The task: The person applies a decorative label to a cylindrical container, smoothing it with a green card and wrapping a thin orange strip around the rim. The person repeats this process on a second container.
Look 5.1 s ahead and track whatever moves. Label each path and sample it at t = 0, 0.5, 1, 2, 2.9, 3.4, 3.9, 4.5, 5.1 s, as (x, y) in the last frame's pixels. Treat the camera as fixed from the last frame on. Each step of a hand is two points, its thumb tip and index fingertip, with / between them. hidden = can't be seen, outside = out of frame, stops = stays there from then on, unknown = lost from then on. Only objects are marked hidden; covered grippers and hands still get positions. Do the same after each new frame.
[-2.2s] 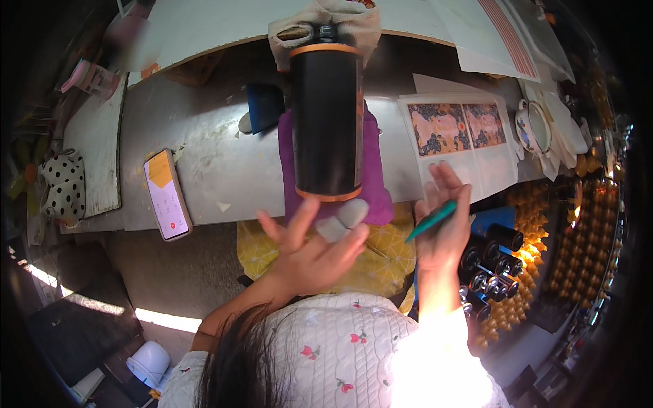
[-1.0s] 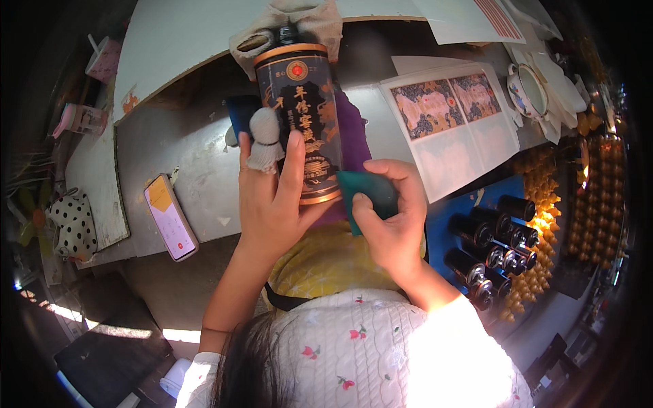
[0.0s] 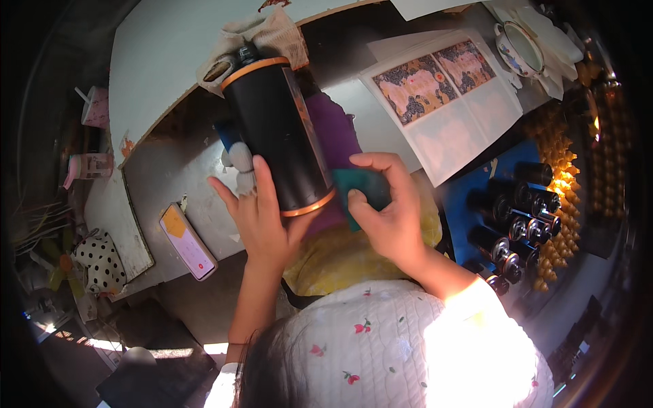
black bottle with orange rim strips: (278, 135) (280, 137) (396, 212) (557, 286) hidden hidden hidden hidden hidden
black bottle without rim strips: hidden hidden hidden hidden hidden hidden outside outside (278, 155)
green smoothing card: (361, 192) (404, 180) hidden hidden hidden (498, 58) outside outside (375, 142)
left hand: (316, 206)/(250, 165) (288, 139)/(229, 104) (335, 270)/(276, 134) (485, 253)/(500, 228) (434, 230)/(448, 188) (336, 230)/(326, 188) (309, 205)/(283, 182) (320, 202)/(305, 175) (341, 201)/(278, 151)
right hand: (357, 193)/(359, 161) (391, 139)/(383, 142) (428, 246)/(450, 201) (567, 277)/(568, 284) (562, 231)/(568, 229) (474, 19)/outside unknown

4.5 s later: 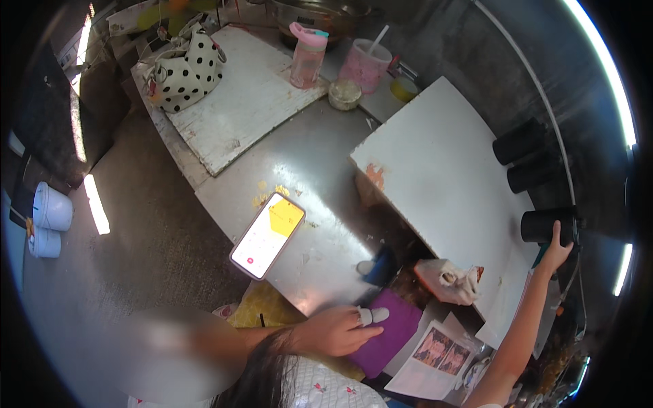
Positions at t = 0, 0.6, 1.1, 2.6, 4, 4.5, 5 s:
black bottle without rim strips: (546, 225) (412, 332) (415, 323) (397, 310) (390, 301) (402, 315) (397, 309)
green smoothing card: (540, 255) (413, 354) (397, 360) hidden hidden (454, 396) (432, 388)
black and gold decorative label: (433, 348) (433, 348) (433, 348) (412, 360) (479, 365) (463, 367) (437, 362)
left hand: (360, 340)/(380, 329) (369, 353)/(405, 321) (377, 350)/(407, 308) (346, 348)/(363, 297) (347, 342)/(361, 293) (372, 350)/(410, 310) (366, 349)/(400, 302)
right hand: (558, 222)/(566, 227) (435, 326)/(434, 303) (415, 331)/(445, 309) (396, 387)/(416, 398) (487, 373)/(488, 375) (476, 383)/(480, 379) (452, 370)/(459, 365)

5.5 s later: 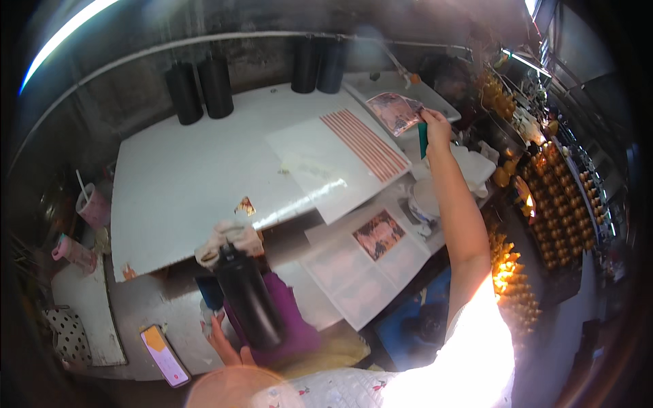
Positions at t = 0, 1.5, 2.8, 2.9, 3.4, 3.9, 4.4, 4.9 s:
green smoothing card: (422, 140) (333, 341) hidden hidden (402, 125) (389, 129) (366, 135) (329, 310)
black and gold decorative label: (395, 111) (292, 335) (223, 310) (231, 323) (382, 108) (386, 121) (341, 115) (265, 294)
left hand: (247, 344)/(210, 317) (277, 336)/(224, 301) (236, 314)/(203, 280) (237, 314)/(217, 285) (169, 312)/(174, 303) (166, 334)/(164, 325) (189, 304)/(179, 287) (252, 288)/(252, 280)
right hand: (421, 110)/(420, 108) (302, 301)/(289, 303) (251, 310)/(252, 311) (245, 328)/(248, 327) (403, 97)/(404, 96) (393, 122)/(397, 120) (353, 102)/(347, 98) (296, 272)/(284, 272)

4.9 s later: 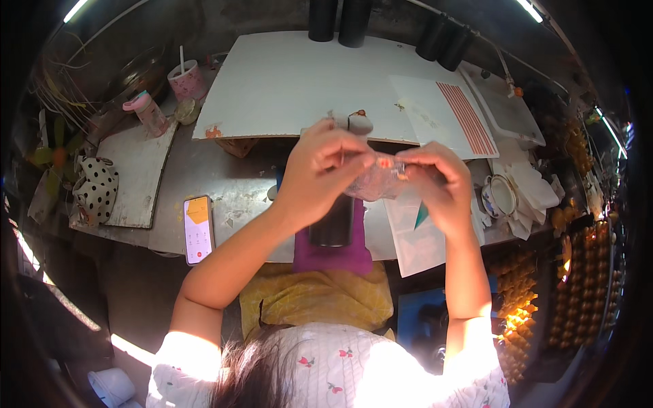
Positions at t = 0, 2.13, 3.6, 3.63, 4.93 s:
black bottle without rim strips: (332, 214) (333, 200) stops
green smoothing card: (421, 215) (358, 253) (360, 240) (360, 240) (372, 247)
black and gold decorative label: (373, 176) (334, 202) (334, 200) stops
left hand: (367, 164)/(368, 159) (334, 228)/(313, 176) (334, 216)/(307, 162) (333, 217)/(306, 164) (311, 224)/(291, 176)
right hand: (407, 170)/(402, 160) (338, 237)/(354, 176) (339, 219)/(359, 162) (339, 220)/(359, 163) (349, 229)/(364, 170)

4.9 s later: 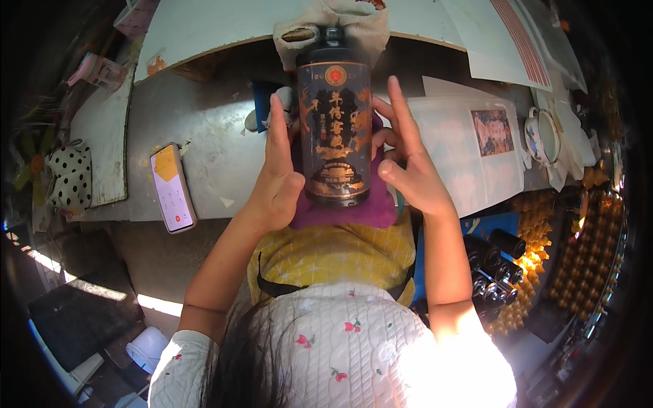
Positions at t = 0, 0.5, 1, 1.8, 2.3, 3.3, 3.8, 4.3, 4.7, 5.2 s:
green smoothing card: (399, 201) hidden hidden (396, 216) (391, 217) (386, 198) (387, 197) (408, 183) (346, 185) (365, 109)
left hand: (308, 172)/(275, 96) (343, 158)/(295, 75) (347, 221)/(293, 109) (353, 203)/(296, 107) (309, 177)/(291, 113) (332, 155)/(291, 70) (320, 159)/(285, 73) (318, 196)/(283, 112) (342, 197)/(292, 111) (337, 195)/(292, 109)
right hand: (367, 172)/(388, 83) (359, 154)/(387, 73) (378, 160)/(379, 106) (376, 161)/(372, 121) (361, 185)/(370, 121) (353, 167)/(375, 79) (358, 157)/(384, 79) (421, 128)/(411, 102) (357, 179)/(350, 146) (360, 133)/(366, 117)

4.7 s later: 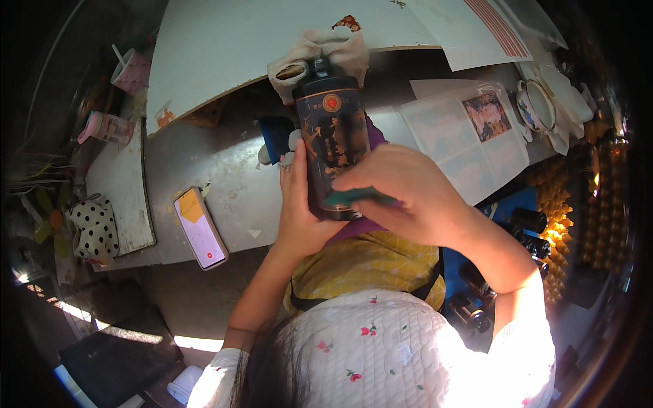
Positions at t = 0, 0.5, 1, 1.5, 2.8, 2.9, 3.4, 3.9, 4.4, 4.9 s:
black bottle without rim strips: (335, 143) (333, 150) (324, 147) (321, 152) (320, 150) (319, 152) (336, 149) (342, 147) (344, 146) (354, 140)
green smoothing card: (357, 196) (360, 126) (390, 171) (375, 101) (378, 161) (376, 185) (350, 231) (358, 104) (331, 133) (338, 229)
black and gold decorative label: (336, 143) (334, 155) (324, 151) (321, 157) (319, 155) (318, 157) (336, 153) (347, 147) (353, 148) (367, 140)
left hand: (358, 209)/(297, 139) (353, 207)/(297, 138) (341, 207)/(297, 143) (343, 211)/(300, 151) (357, 231)/(278, 145) (351, 218)/(287, 147) (347, 205)/(304, 146) (353, 209)/(309, 147) (358, 208)/(310, 149) (366, 207)/(317, 151)
right hand: (367, 189)/(353, 161) (361, 148)/(363, 132) (389, 162)/(402, 159) (371, 121)/(384, 111) (374, 165)/(390, 138) (371, 180)/(382, 150) (365, 216)/(363, 207) (358, 124)/(361, 103) (355, 153)/(346, 140) (357, 218)/(343, 218)

